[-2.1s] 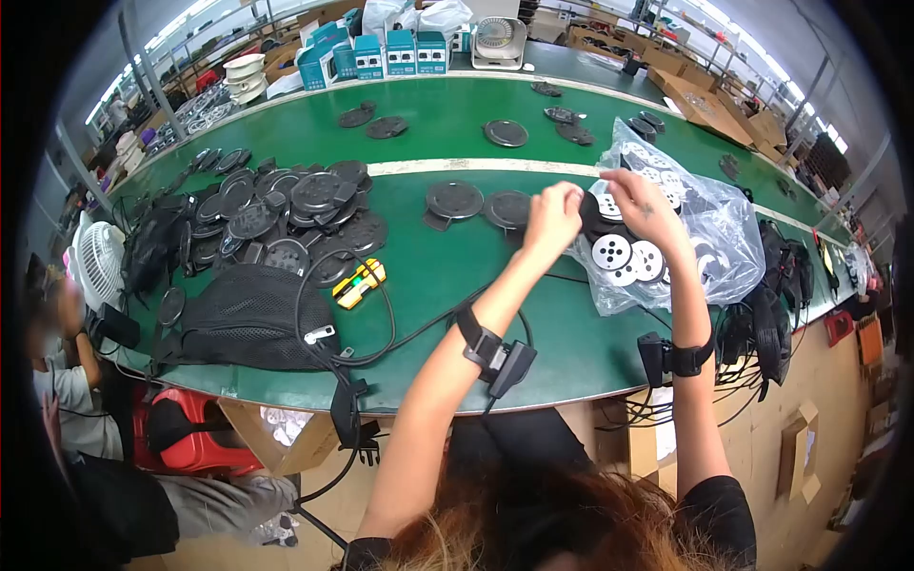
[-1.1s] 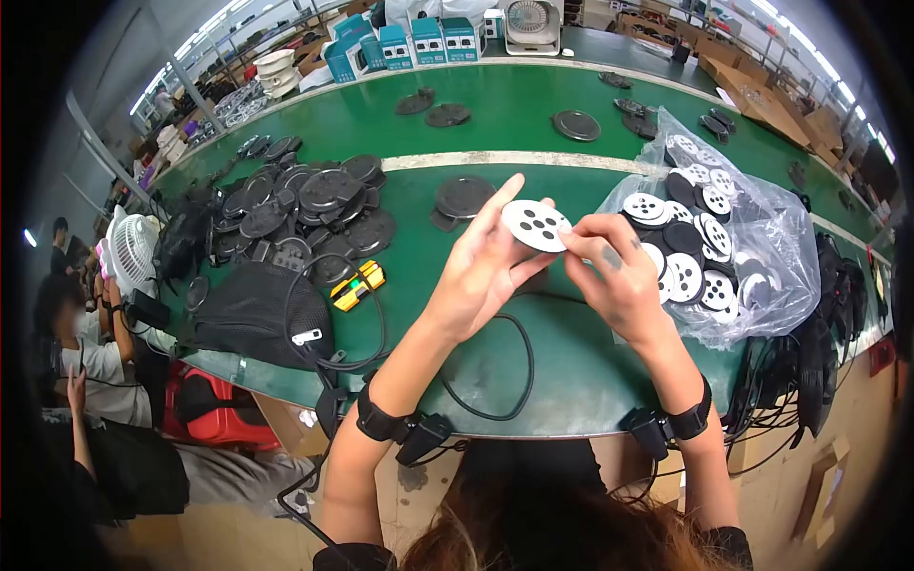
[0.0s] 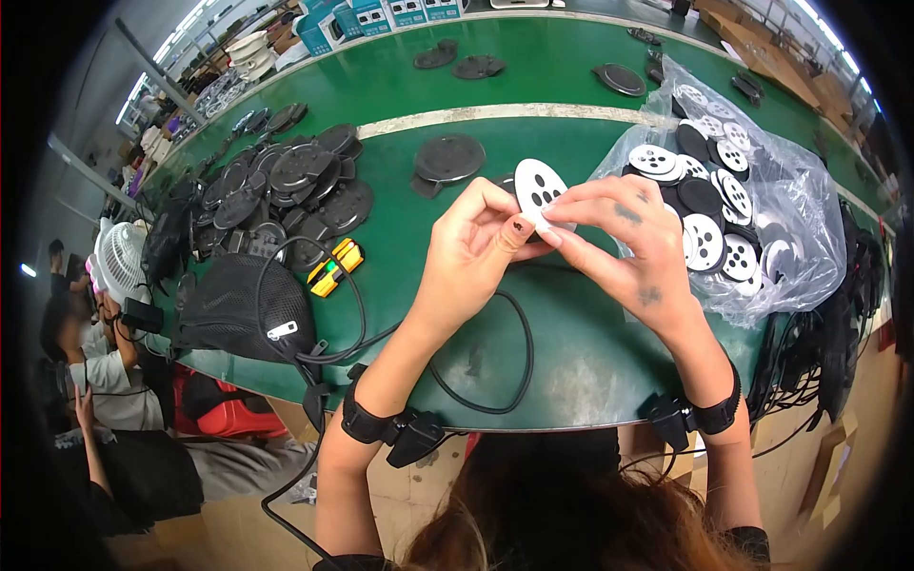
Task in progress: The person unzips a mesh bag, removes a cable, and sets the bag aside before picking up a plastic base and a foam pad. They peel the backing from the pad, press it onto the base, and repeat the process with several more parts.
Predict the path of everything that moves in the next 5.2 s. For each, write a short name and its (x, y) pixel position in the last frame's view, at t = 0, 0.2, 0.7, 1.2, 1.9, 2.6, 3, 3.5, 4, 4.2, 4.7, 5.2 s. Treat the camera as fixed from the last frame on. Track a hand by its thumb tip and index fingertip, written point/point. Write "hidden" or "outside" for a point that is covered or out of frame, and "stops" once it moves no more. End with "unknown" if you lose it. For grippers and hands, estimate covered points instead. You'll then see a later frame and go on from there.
black round foam pad: (540, 194) (540, 195) (533, 199) (536, 197) (522, 164) (576, 195) (599, 169) (624, 202) (631, 201) (606, 255) (575, 262) (574, 266)
white backing paper with holes: (543, 193) (542, 194) (537, 198) (540, 196) (650, 125) (537, 282) stops
smoky round plastic base: (508, 187) (508, 187) (508, 187) (508, 187) (508, 187) (508, 187) (508, 187) (496, 197) (535, 258) (529, 273) (536, 281) (539, 286)
left hand: (530, 218)/(524, 215) (532, 217)/(523, 217) (535, 217)/(526, 218) (539, 223)/(528, 220) (478, 181)/(483, 190) (522, 207)/(553, 235) (486, 205)/(455, 199) (484, 176)/(476, 187) (473, 187)/(498, 196) (494, 204)/(516, 220) (493, 217)/(531, 225) (503, 221)/(535, 228)
right hand: (560, 241)/(563, 217) (558, 241)/(561, 227) (560, 241)/(553, 224) (561, 244)/(557, 228) (679, 133)/(667, 132) (571, 241)/(580, 136) (633, 166)/(593, 130) (647, 181)/(634, 195) (641, 181)/(632, 170) (609, 231)/(607, 230) (574, 240)/(573, 246) (575, 242)/(571, 248)

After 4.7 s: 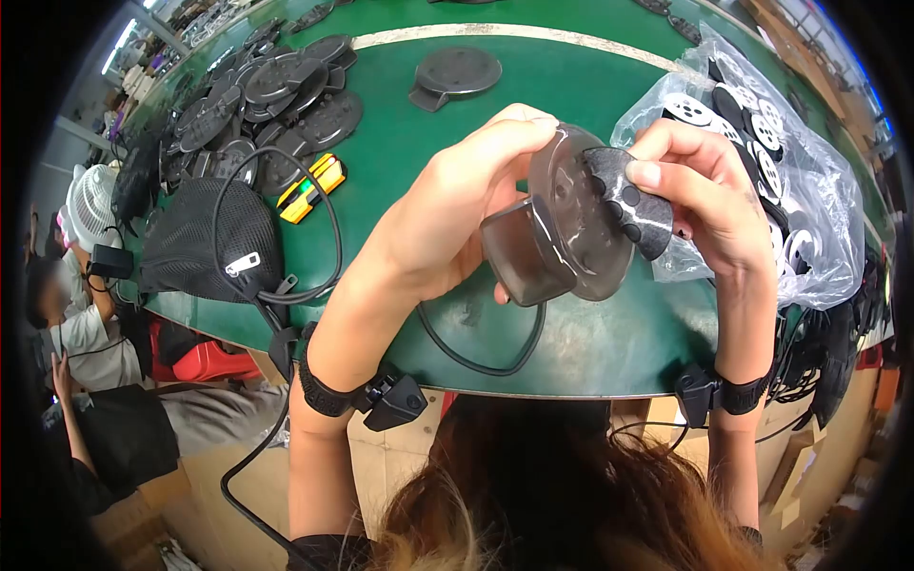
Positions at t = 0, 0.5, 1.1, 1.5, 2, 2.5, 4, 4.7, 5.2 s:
black round foam pad: (630, 200) (629, 204) (625, 212) (620, 212) (609, 198) (595, 178) (624, 171) (605, 7) (714, 29)
smoky round plastic base: (574, 217) (576, 224) (577, 231) (579, 230) (573, 213) (572, 195) (622, 168) (605, 6) (717, 28)
left hand: (533, 122)/(578, 143) (547, 129)/(580, 149) (557, 139)/(579, 156) (556, 138)/(578, 158) (544, 127)/(567, 143) (528, 115)/(560, 130) (623, 210)/(600, 96) (421, 69)/(437, 63) (470, 87)/(480, 77)
right hand: (635, 171)/(627, 179) (636, 173)/(624, 182) (632, 182)/(628, 190) (631, 188)/(626, 194) (624, 182)/(617, 181) (610, 169)/(608, 157) (630, 124)/(619, 127) (643, 16)/(639, 15) (603, 4)/outside

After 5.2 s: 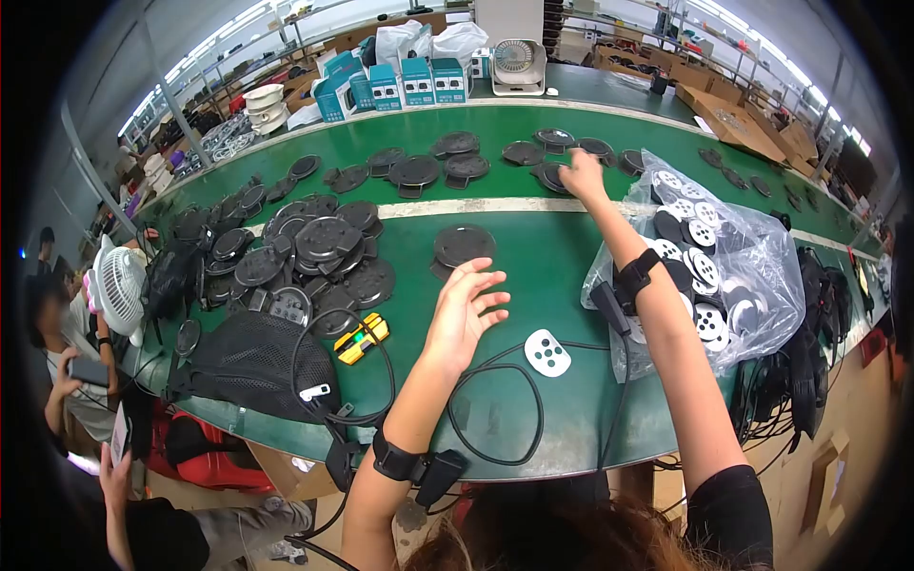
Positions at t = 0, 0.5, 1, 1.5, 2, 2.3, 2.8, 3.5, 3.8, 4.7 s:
smoky round plastic base: (466, 167) (473, 157) (425, 233) (565, 317) (622, 351) (614, 376) (567, 406) (569, 400) (567, 403) (575, 401)
black round foam pad: hidden hidden hidden hidden hidden (639, 244) (580, 296) (587, 294) (584, 301) (579, 301)
left hand: (482, 275)/(485, 263) (497, 281)/(495, 269) (426, 240)/(471, 239) (498, 267)/(508, 270) (552, 308)/(554, 297) (555, 314)/(569, 306) (566, 308)/(577, 301) (566, 329)/(567, 323) (570, 333)/(568, 327) (573, 332)/(569, 331)
right hand: (563, 166)/(574, 155) (471, 181)/(474, 158) (485, 224)/(463, 202) (655, 262)/(664, 255) (630, 260)/(639, 253) (648, 248)/(653, 250) (610, 306)/(601, 300) (601, 327)/(605, 315) (596, 334)/(598, 317) (593, 336)/(592, 322)

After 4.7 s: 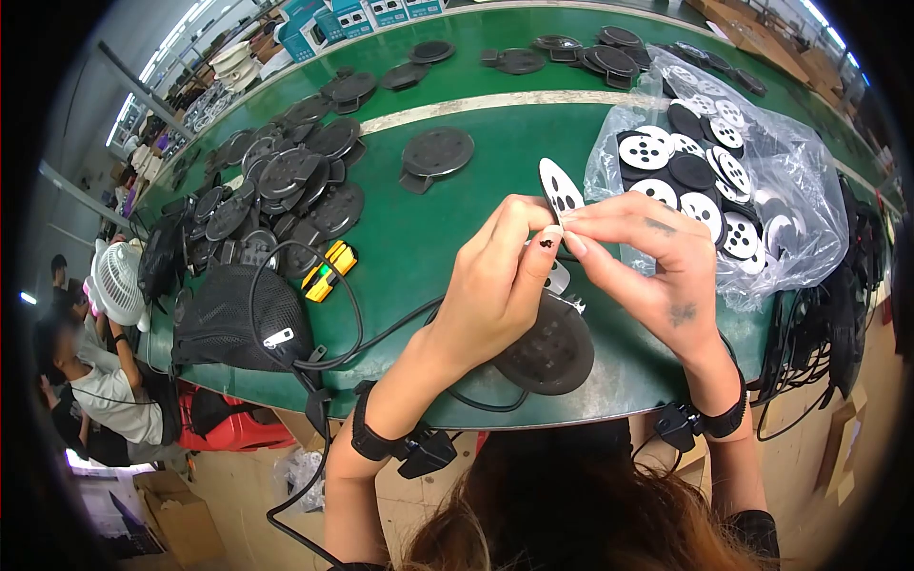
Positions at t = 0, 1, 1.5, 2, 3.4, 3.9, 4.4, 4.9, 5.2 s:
smoky round plastic base: (544, 344) (542, 338) (539, 337) (543, 339) (546, 348) (432, 309) (453, 341) (463, 377) (449, 387)
black round foam pad: (558, 193) (557, 187) (561, 189) (566, 192) (566, 199) (469, 149) (532, 158) (607, 307) (593, 336)
white backing paper with holes: (563, 191) (554, 186) (557, 189) (570, 191) (571, 199) (662, 135) (544, 279) stops
left hand: (553, 237)/(549, 236) (550, 239)/(544, 230) (549, 240)/(546, 235) (550, 243)/(547, 237) (554, 239)/(547, 240) (406, 165)/(427, 179) (467, 183)/(488, 194) (544, 289)/(543, 294) (533, 313)/(533, 307)
right hand: (582, 243)/(578, 222) (582, 242)/(580, 222) (582, 246)/(575, 225) (584, 249)/(576, 230) (585, 244)/(593, 226) (688, 141)/(668, 140) (617, 169)/(578, 188) (672, 254)/(549, 287) (652, 312)/(545, 303)

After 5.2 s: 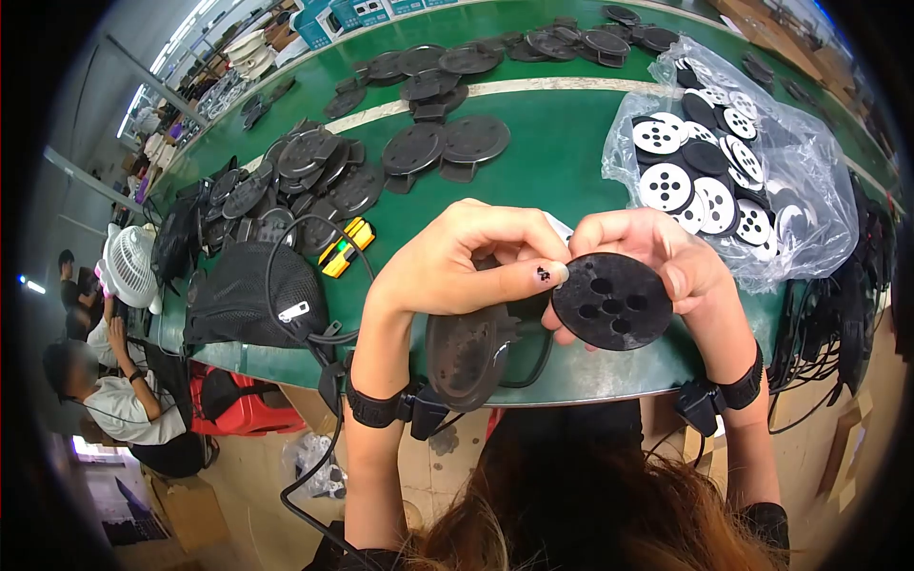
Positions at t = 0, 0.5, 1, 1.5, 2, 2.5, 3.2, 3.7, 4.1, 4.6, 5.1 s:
smoky round plastic base: (467, 350) (437, 309) (442, 262) (456, 221) (528, 224) (531, 230) (542, 240) (533, 242) (517, 231) (522, 201) (534, 160)
black round foam pad: (611, 300) (602, 260) (555, 250) (632, 193) (591, 221) (576, 224) (574, 231) (557, 230) (537, 221) (533, 195) (536, 158)
left hand: (553, 276)/(552, 272) (475, 141)/(519, 212) (505, 168)/(523, 236) (510, 170)/(543, 159) (556, 197)/(574, 177) (530, 177)/(564, 182) (555, 190)/(574, 220) (552, 196)/(569, 226) (545, 187)/(569, 208) (545, 178)/(569, 167) (550, 177)/(543, 131)
right hand: (668, 273)/(564, 267) (630, 236)/(589, 198) (610, 242)/(582, 207) (706, 162)/(661, 135) (657, 193)/(632, 172) (634, 204)/(618, 183) (630, 212)/(619, 188) (620, 215)/(612, 194) (606, 210)/(603, 185) (584, 222)/(605, 151) (584, 199)/(604, 108)

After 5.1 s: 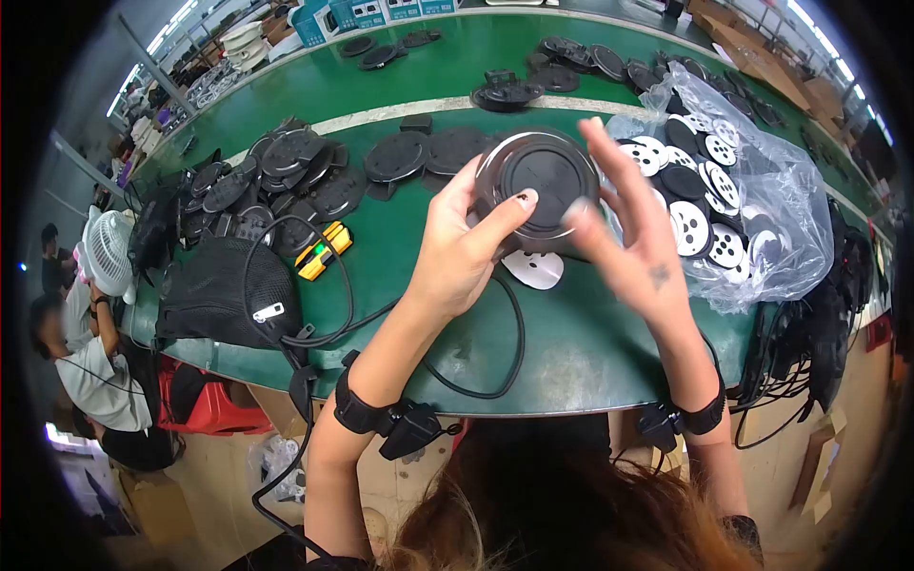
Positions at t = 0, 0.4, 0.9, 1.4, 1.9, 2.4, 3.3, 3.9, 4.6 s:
smoky round plastic base: (538, 190) (502, 367) (419, 57) (391, 21) stops
black round foam pad: (541, 188) (506, 372) (420, 53) (390, 19) stops
small stack of dark plastic bases: (507, 94) (507, 94) (507, 94) (507, 94) (532, 77) (516, 109) (496, 172) stops
left hand: (532, 196)/(528, 150) (515, 223)/(537, 166) (393, 160)/(428, 144) (415, 160)/(451, 147) (436, 165)/(457, 156) (457, 193)/(448, 159) (497, 227)/(500, 165) stops
right hand: (564, 218)/(590, 131) (582, 195)/(597, 224) (484, 59)/(488, 70) (507, 64)/(528, 46) (528, 82)/(555, 63) (530, 96)/(528, 84) (666, 94)/(672, 64) (694, 117)/(702, 120) (642, 119)/(645, 77)

